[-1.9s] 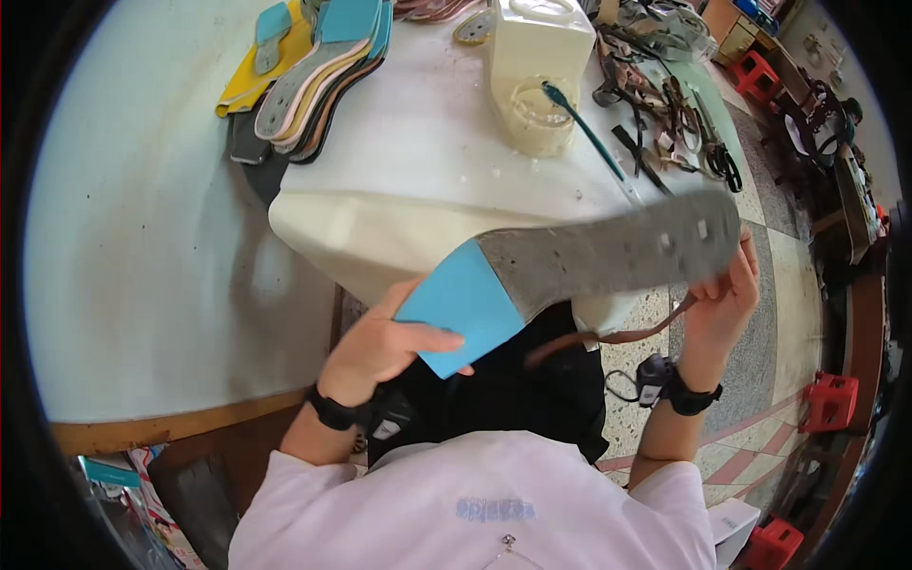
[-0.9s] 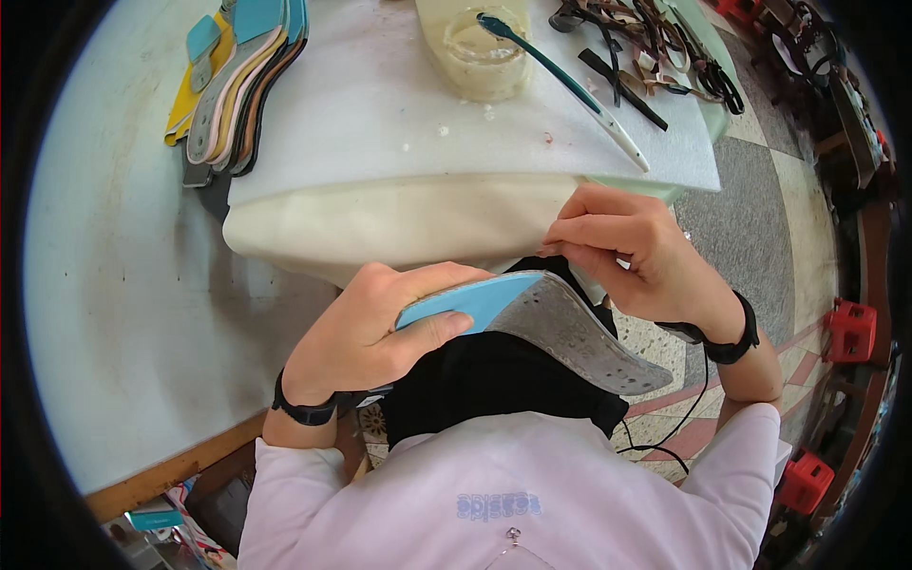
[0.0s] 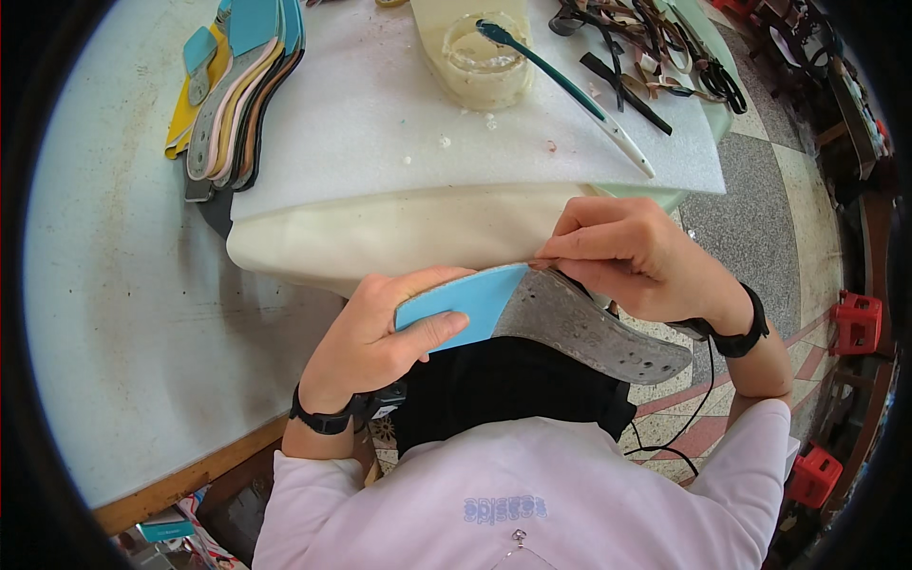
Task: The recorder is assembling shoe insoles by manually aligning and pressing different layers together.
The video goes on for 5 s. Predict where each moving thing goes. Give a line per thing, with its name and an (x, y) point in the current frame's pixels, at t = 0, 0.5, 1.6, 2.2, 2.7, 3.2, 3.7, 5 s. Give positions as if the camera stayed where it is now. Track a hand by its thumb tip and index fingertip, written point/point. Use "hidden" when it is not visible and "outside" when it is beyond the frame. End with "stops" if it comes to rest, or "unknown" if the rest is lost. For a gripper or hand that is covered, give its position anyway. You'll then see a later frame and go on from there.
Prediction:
grey and blue insole: (549, 311) (545, 305) (561, 311) (591, 340) (596, 351) (588, 346) (589, 341) (566, 321)
brown edging strip: (544, 264) (539, 259) (549, 262) (601, 281) (574, 304) (618, 331) (585, 326) (582, 305)
left hand: (464, 316)/(477, 284) (458, 311)/(469, 278) (480, 334)/(483, 299) (509, 352)/(520, 309) (545, 327)/(540, 297) (521, 343)/(547, 319) (490, 347)/(530, 318) (478, 335)/(501, 309)
right hand: (576, 264)/(547, 261) (571, 261)/(543, 261) (569, 275)/(563, 266) (618, 291)/(635, 281) (583, 316)/(597, 303) (597, 295)/(602, 286) (595, 315)/(602, 322) (624, 308)/(649, 318)

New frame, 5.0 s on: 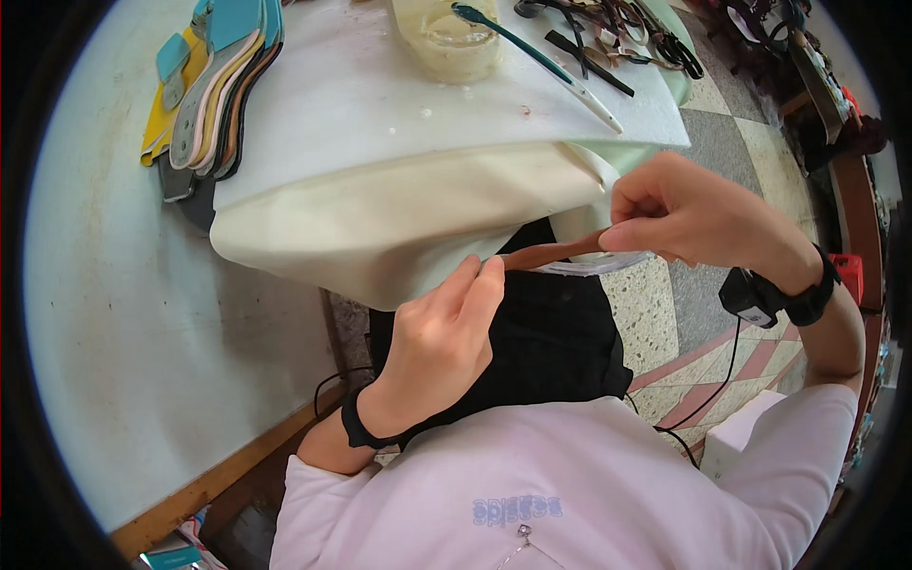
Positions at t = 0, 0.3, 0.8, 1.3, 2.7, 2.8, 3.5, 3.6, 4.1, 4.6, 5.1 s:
grey and blue insole: (559, 268) (554, 264) (542, 263) (545, 261) (553, 263) (553, 264) (568, 257) (564, 257) (555, 289) (549, 299) (542, 280)
brown edging strip: (573, 248) (585, 250) (576, 255) (576, 252) (573, 258) (574, 258) (582, 247) (579, 243) (572, 259) (538, 271) (524, 255)
left hand: (472, 295)/(495, 260) (469, 288)/(487, 258) (466, 283)/(481, 261) (469, 280)/(484, 258) (490, 278)/(517, 247) (491, 278)/(519, 247) (501, 281)/(531, 233) (504, 278)/(531, 233) (543, 262)/(553, 242) (520, 291)/(532, 267) (519, 277)/(529, 258)
right hand: (613, 245)/(638, 254) (626, 243)/(653, 263) (613, 256)/(638, 269) (613, 252)/(636, 265) (599, 259)/(613, 255) (600, 259)/(614, 255) (619, 244)/(626, 241) (620, 241)/(628, 240) (612, 253)/(603, 232) (582, 254)/(579, 248) (570, 242)/(563, 238)

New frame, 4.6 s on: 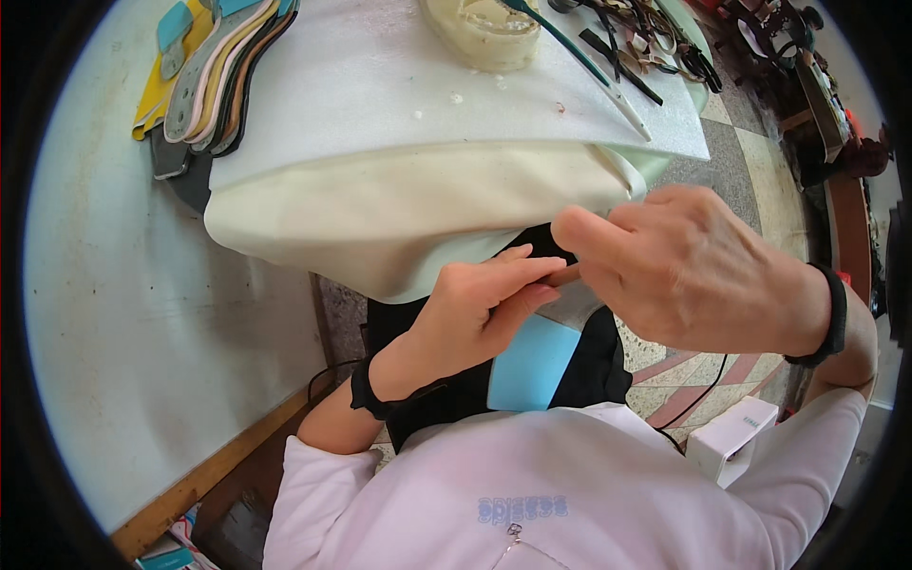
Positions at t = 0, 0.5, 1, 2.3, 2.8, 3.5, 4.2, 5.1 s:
grey and blue insole: (573, 304) (567, 284) (519, 374) (640, 238) (604, 247) (359, 309) (530, 275) (532, 209)
brown edging strip: (567, 275) (554, 258) hidden (717, 212) (678, 190) (430, 234) (624, 173) (603, 93)
left hand: (542, 294)/(558, 270) (543, 279)/(556, 260) (577, 283)/(574, 276) (603, 249)/(614, 220) (553, 261)/(570, 223) (332, 306)/(326, 288) (482, 272)/(483, 247) (496, 201)/(494, 175)
right hand: (616, 262)/(618, 257) (603, 248)/(601, 245) (641, 281)/(622, 249) (772, 201)/(782, 186) (726, 156)/(731, 132) (580, 149)/(545, 113) (688, 166)/(680, 144) (675, 174)/(684, 152)

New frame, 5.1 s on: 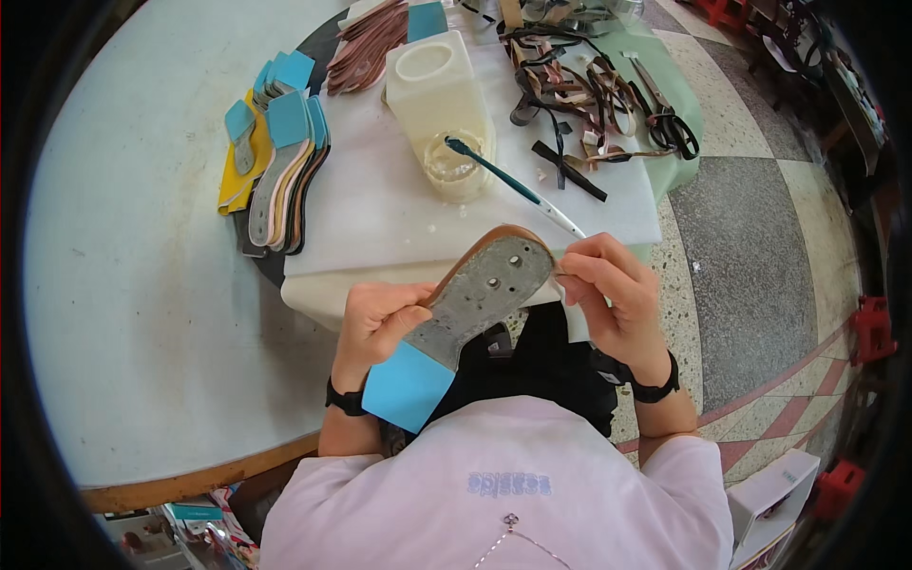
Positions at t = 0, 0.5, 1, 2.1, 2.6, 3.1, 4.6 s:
grey and blue insole: (459, 313) (464, 293) (475, 278) (485, 278) (485, 275) (490, 279) (491, 294)
brown edging strip: (504, 229) (510, 188) (518, 165) (505, 150) (503, 143) (506, 149) (497, 152)
left hand: (432, 311)/(436, 292) (439, 284)/(446, 270) (449, 265)/(451, 266) (459, 260)/(463, 263) (460, 254)/(463, 259) (468, 249)/(466, 265) (466, 266)/(471, 276)
right hand: (571, 281)/(563, 268) (552, 264)/(550, 244) (536, 264)/(533, 243) (526, 280)/(520, 259) (529, 290)/(514, 262) (537, 289)/(518, 264) (533, 307)/(521, 296)

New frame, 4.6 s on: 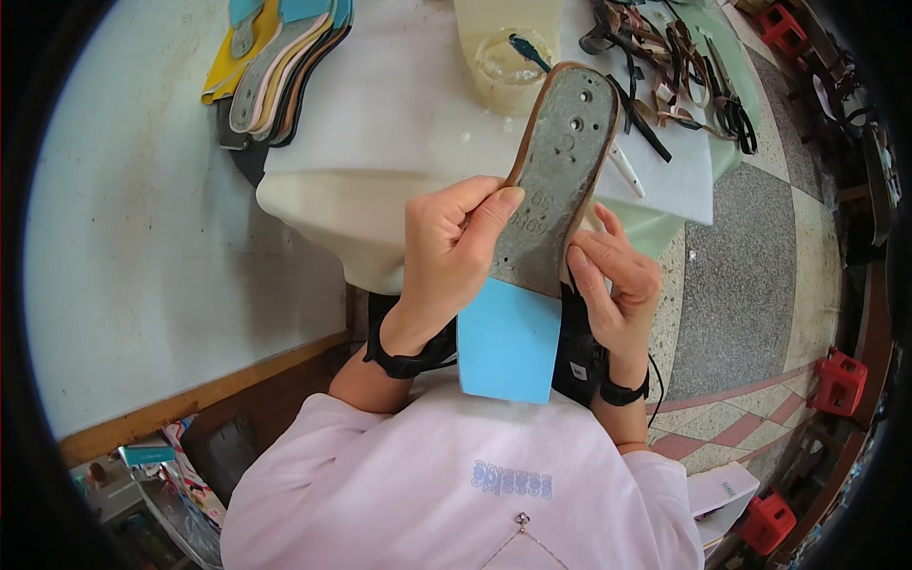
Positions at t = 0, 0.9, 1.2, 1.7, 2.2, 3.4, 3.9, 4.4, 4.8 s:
grey and blue insole: (536, 232) (537, 241) (538, 226) (530, 220) (509, 213) (523, 211) (554, 236) (557, 241) (556, 249)
brown edging strip: (581, 66) (586, 73) (583, 70) (560, 45) (525, 26) (551, 55) (603, 93) (600, 103) (609, 122)
left hand: (513, 190)/(512, 204) (502, 223)/(502, 222) (505, 213)/(506, 211) (495, 201)/(495, 197) (472, 213)/(472, 205) (490, 212)/(491, 202) (519, 232)/(521, 223) (522, 231)/(527, 223) (528, 244)/(533, 237)
right hand: (576, 258)/(566, 242) (555, 271)/(562, 263) (559, 260)/(565, 253) (576, 258)/(586, 232) (559, 275)/(571, 262) (551, 267)/(555, 257) (556, 272)/(563, 254) (571, 265)/(570, 238) (575, 263)/(571, 252)

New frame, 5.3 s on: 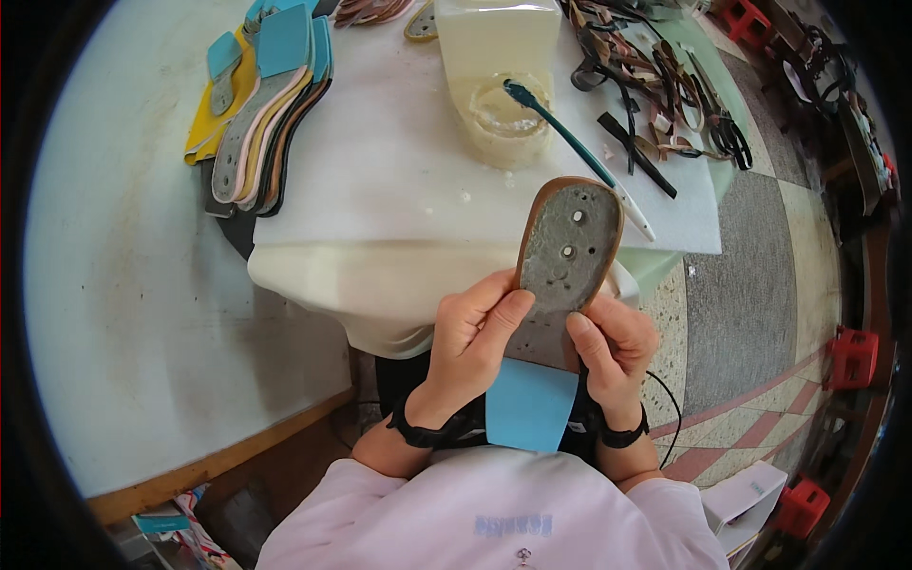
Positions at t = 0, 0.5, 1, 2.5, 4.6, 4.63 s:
grey and blue insole: (553, 305) (537, 310) (527, 331) (543, 353) (533, 356) (532, 355)
brown edging strip: (581, 180) (566, 190) (532, 216) (558, 272) (547, 273) (545, 272)
left hand: (527, 294)/(538, 275) (509, 284)/(525, 266) (496, 285)/(517, 268) (530, 321)/(537, 313) (517, 321)/(532, 315) (514, 318)/(529, 312)
right hand: (570, 321)/(569, 317) (559, 321)/(558, 328) (553, 334)/(550, 330) (579, 315)/(595, 334) (596, 314)/(581, 312) (595, 316)/(582, 314)

